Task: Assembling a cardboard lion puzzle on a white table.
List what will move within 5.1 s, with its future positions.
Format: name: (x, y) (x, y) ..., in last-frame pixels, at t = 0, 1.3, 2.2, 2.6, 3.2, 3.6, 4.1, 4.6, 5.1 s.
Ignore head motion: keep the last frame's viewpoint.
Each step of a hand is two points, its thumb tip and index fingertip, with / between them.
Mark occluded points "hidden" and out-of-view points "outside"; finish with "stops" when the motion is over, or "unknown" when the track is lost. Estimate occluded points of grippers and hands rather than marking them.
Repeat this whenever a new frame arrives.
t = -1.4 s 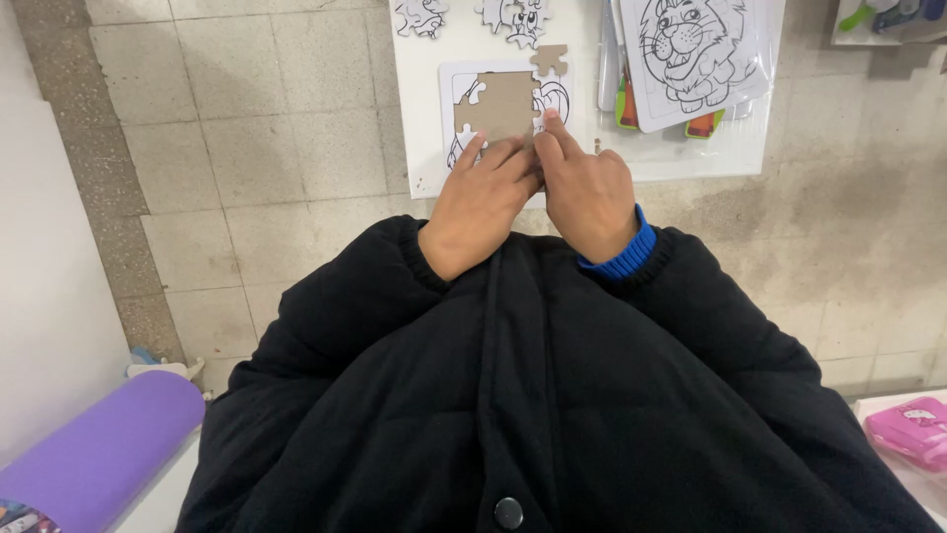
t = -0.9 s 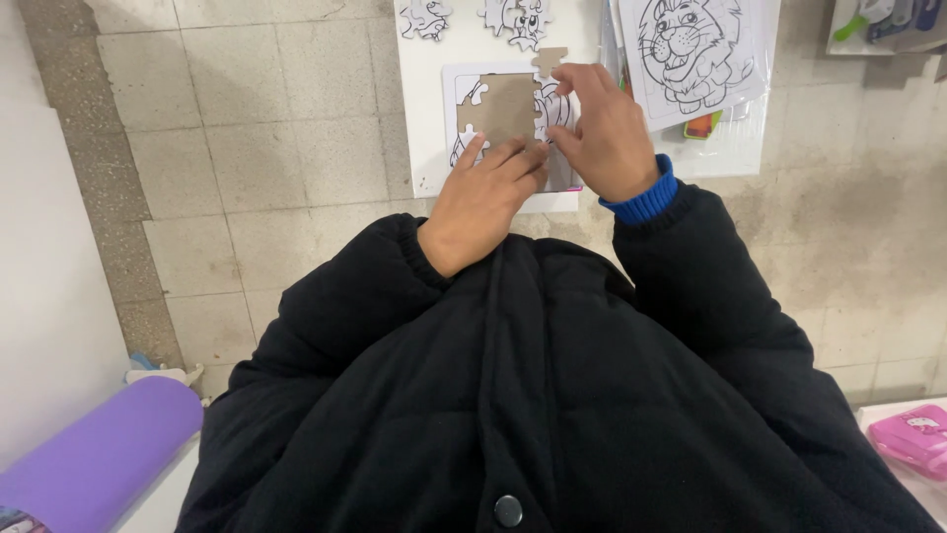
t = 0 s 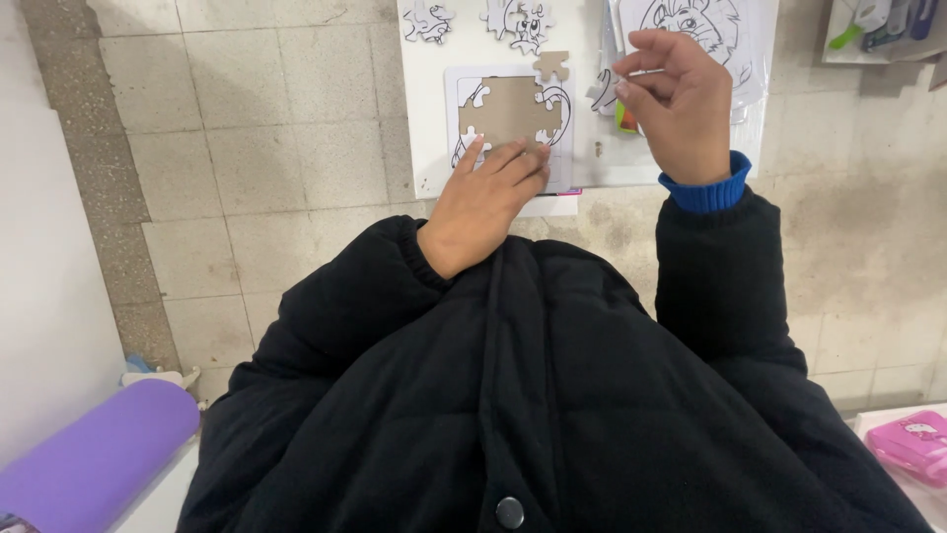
puzzle piece with curved ear lines: (604, 92) (591, 107) hidden hidden hidden hidden hidden hidden hidden
small cardboard-backed puzzle piece: (552, 65) (552, 65) (554, 67) (555, 68) (556, 127) (575, 122) (554, 140) (551, 129) (547, 130)
white line-art puzzle piece: hidden hidden hidden hidden (508, 54) (526, 92) (541, 136) (534, 128) (529, 126)
left hand: (514, 194)/(542, 169) (502, 173)/(519, 110) (487, 156)/(499, 131) (486, 152)/(495, 121) (500, 51)/(507, 34) (507, 118)/(521, 83) (544, 141)/(554, 116) (528, 126)/(538, 110) (520, 121)/(532, 104)
right hand: (624, 86)/(635, 40) (607, 99)/(613, 64) (538, 89)/(538, 29) (563, 52)/(571, 17) (561, 133)/(554, 98) (583, 131)/(578, 95) (569, 137)/(558, 84) (577, 120)/(567, 80) (583, 120)/(575, 83)

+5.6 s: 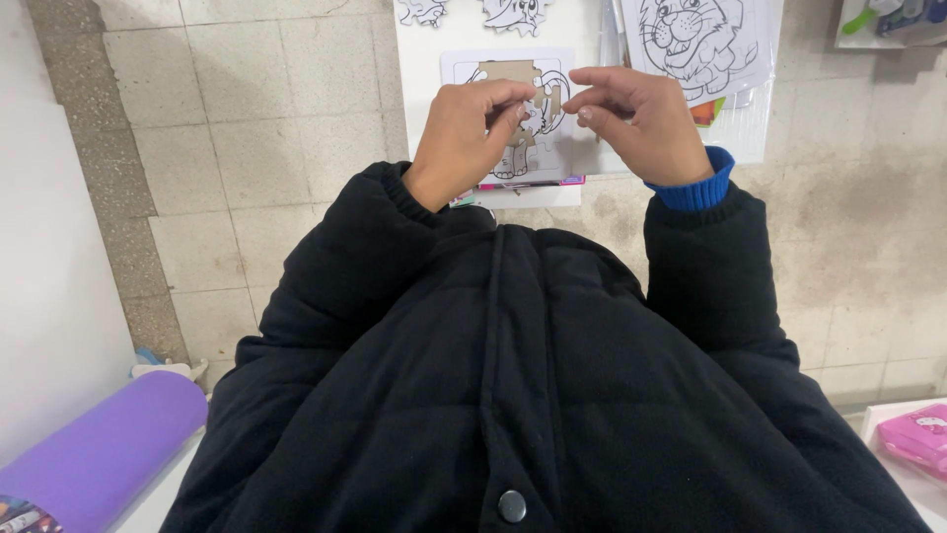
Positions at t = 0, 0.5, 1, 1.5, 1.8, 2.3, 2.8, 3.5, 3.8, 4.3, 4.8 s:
small cardboard-backed puzzle piece: (550, 120) (550, 120) (546, 119) (548, 120) (547, 121) (575, 118) (596, 107) stops
white line-art puzzle piece: (531, 116) (530, 116) (529, 116) (529, 117) (528, 116) (528, 117) (557, 131) (546, 131) stops
left hand: (521, 109)/(535, 93) (519, 112)/(531, 95) (518, 112)/(525, 103) (516, 115)/(524, 104) (516, 114)/(524, 105) (519, 113)/(527, 102) (544, 125)/(549, 118) (534, 122)/(536, 115) (534, 123)/(537, 115) (531, 126)/(534, 119) (553, 131)/(538, 113)
right hand: (584, 112)/(574, 75) (571, 132)/(565, 81) (553, 153)/(539, 96) (552, 152)/(541, 93) (555, 151)/(542, 98) (583, 118)/(577, 103) (599, 119)/(601, 87) (561, 140)/(550, 121) (559, 141)/(558, 115) (586, 127)/(589, 98) (592, 130)/(602, 87)

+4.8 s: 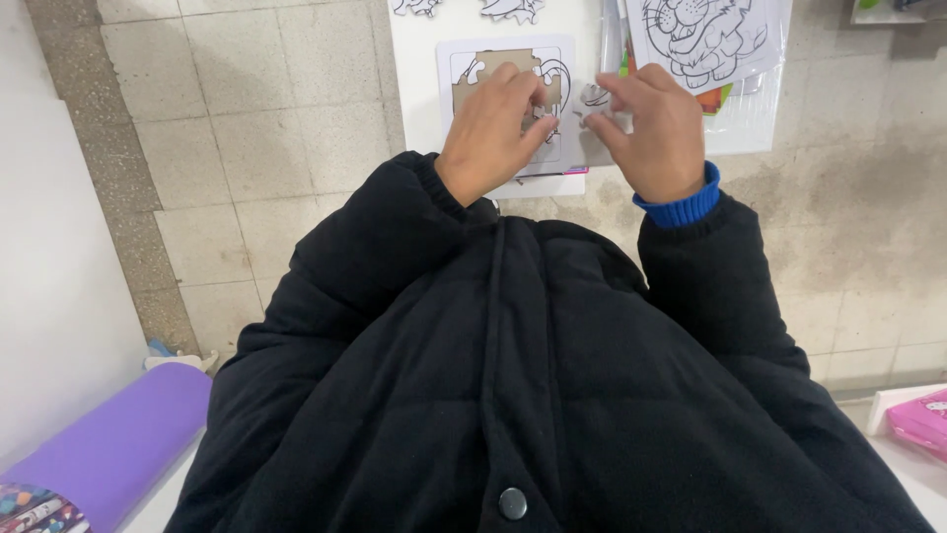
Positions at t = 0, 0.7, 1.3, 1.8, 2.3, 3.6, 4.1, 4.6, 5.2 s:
puzzle piece with curved ear lines: hidden hidden hidden hidden hidden outside outside outside (505, 90)
small cardboard-backed puzzle piece: (593, 101) (572, 114) (547, 121) stops
white line-art puzzle piece: (546, 120) (523, 66) (485, 20) stops
left hand: (552, 123)/(536, 105) (515, 67)/(507, 59) (531, 172)/(531, 118) (533, 173)/(544, 113) (535, 159)/(548, 118) (497, 130)/(500, 103) (500, 133)/(506, 96) (496, 119)/(499, 79) (498, 92)/(509, 79)
right hand: (592, 121)/(601, 77) (582, 111)/(585, 102) (556, 126)/(555, 110) (562, 139)/(562, 121) (566, 143)/(558, 115) outside outside outside (523, 103)/(513, 67)

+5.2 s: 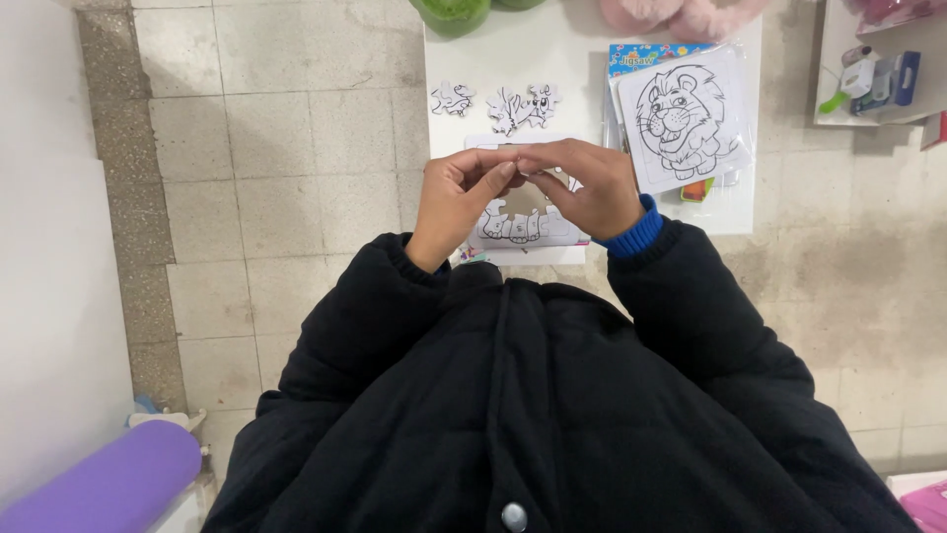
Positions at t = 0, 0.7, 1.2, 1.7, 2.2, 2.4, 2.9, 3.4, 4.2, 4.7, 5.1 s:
puzzle piece with curved ear lines: (516, 169) (528, 178) (562, 164) (555, 171) (552, 176) (550, 177) (551, 173) (549, 174) (546, 169) stops
left hand: (510, 170)/(519, 159) (519, 173)/(509, 153) (539, 235)/(545, 210) (545, 242)/(552, 214) (537, 236)/(550, 216) (537, 238)/(550, 216) (535, 236)/(549, 215) (535, 235)/(551, 214) (522, 227)/(533, 222) (520, 184)/(533, 149) (523, 192)/(534, 164)
right hand: (531, 180)/(524, 151) (537, 192)/(532, 159) (574, 171)/(572, 150) (564, 173)/(558, 155) (551, 175)/(544, 159) (550, 178)/(544, 162) (563, 172)/(551, 155) (562, 185)/(551, 166) (569, 207)/(551, 180) (569, 211)/(548, 183) (562, 216)/(539, 184)

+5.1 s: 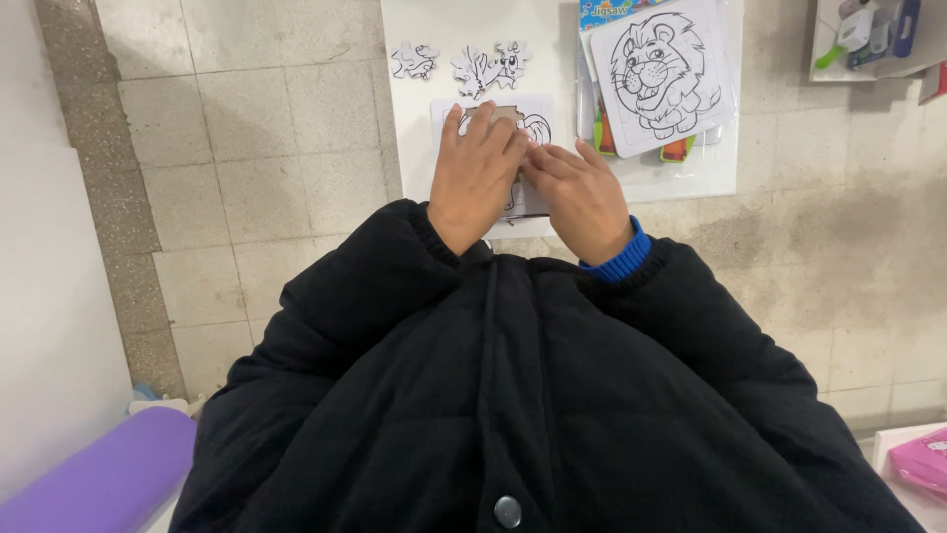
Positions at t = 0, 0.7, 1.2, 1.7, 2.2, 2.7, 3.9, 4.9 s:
left hand: (509, 162)/(520, 131) (513, 161)/(520, 126) (510, 160)/(520, 131) (521, 172)/(532, 138) (505, 172)/(524, 146) (491, 167)/(507, 145) (495, 168)/(508, 150) (512, 168)/(519, 148)
right hand: (551, 185)/(525, 152) (548, 173)/(537, 144) (565, 183)/(540, 158) (563, 194)/(537, 170) (563, 196)/(541, 178) stops

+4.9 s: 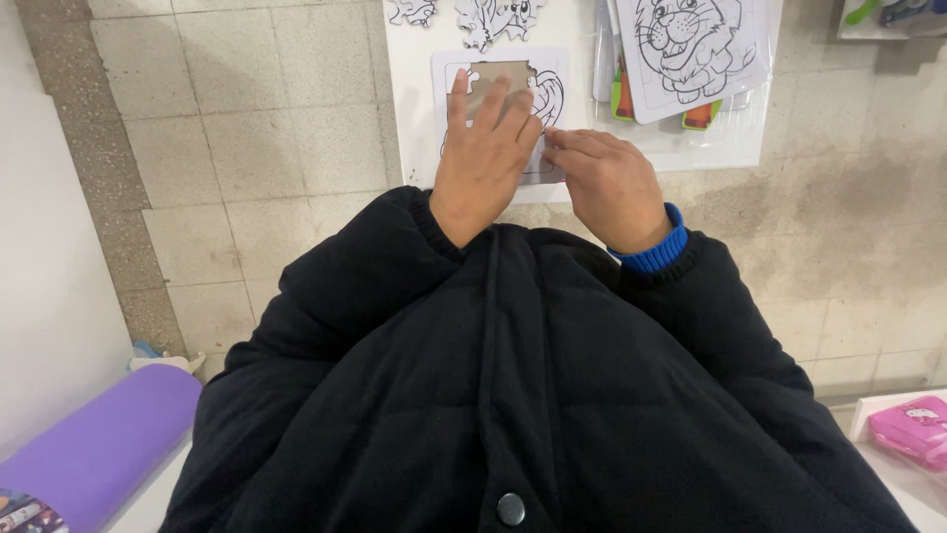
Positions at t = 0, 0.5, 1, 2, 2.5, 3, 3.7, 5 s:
white puzzle piece with black outline: hidden hidden hidden (487, 34) (489, 30) (509, 85) (545, 99) (542, 106)
left hand: (518, 140)/(526, 119) (516, 146)/(532, 124) (521, 127)/(537, 89) (483, 45)/(472, 20) (457, 30)/(475, 14) (510, 80)/(498, 85) (541, 133)/(536, 117) (532, 88)/(537, 103)
right hand: (568, 172)/(548, 157) (560, 168)/(545, 138) (548, 181)/(533, 134) (515, 36)/outside (510, 29)/(517, 19) (554, 67)/(557, 40) (557, 129)/(562, 85) (556, 128)/(547, 80)

